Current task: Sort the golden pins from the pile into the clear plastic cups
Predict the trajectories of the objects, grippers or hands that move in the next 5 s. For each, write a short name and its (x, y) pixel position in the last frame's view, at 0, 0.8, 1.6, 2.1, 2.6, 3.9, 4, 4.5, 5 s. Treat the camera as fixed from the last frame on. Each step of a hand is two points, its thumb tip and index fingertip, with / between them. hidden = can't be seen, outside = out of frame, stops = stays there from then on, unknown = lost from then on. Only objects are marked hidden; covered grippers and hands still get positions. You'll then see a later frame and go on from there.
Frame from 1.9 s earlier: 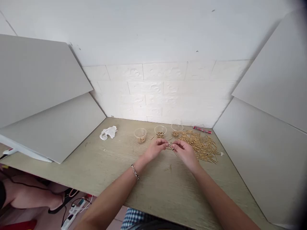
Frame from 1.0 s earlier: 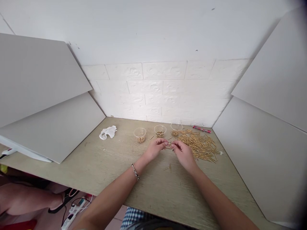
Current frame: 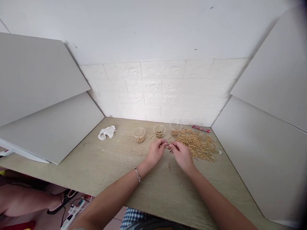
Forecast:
left hand: (166, 144)/(168, 146) (168, 143)/(168, 146) (169, 143)/(170, 144) (171, 144)/(171, 144) (170, 146)/(172, 150) (169, 155)/(169, 151) (168, 155)/(170, 150) (170, 156)/(171, 150) (171, 151)/(172, 152)
right hand: (170, 145)/(168, 146) (171, 145)/(169, 145) (171, 143)/(168, 145) (171, 143)/(168, 146) (172, 143)/(171, 149) (169, 149)/(169, 151) (170, 150)/(168, 151) (179, 138)/(178, 143) (177, 139)/(176, 141)

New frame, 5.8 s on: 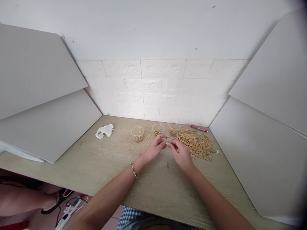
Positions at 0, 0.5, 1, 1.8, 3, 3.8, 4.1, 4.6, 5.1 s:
left hand: (167, 142)/(167, 139) (165, 141)/(168, 140) (166, 142)/(167, 141) (164, 144)/(165, 146) (169, 144)/(170, 144) (168, 144)/(168, 144) (169, 143)/(168, 144) (169, 144)/(169, 145) (167, 142)/(165, 143)

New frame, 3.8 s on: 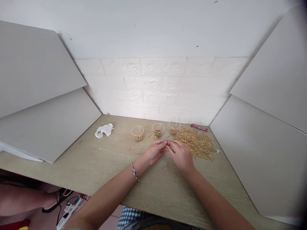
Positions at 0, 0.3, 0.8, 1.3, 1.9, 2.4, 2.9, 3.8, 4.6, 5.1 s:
left hand: (168, 143)/(169, 143) (169, 142)/(168, 143) (170, 143)/(169, 144) (167, 141)/(165, 142) (168, 141)/(167, 141) (171, 144)/(170, 146) (169, 144)/(170, 146) stops
right hand: (168, 146)/(167, 144) (169, 144)/(169, 144) (169, 145)/(169, 146) (170, 146)/(169, 147) (174, 141)/(173, 146) (172, 142)/(170, 143) (171, 144)/(169, 144) stops

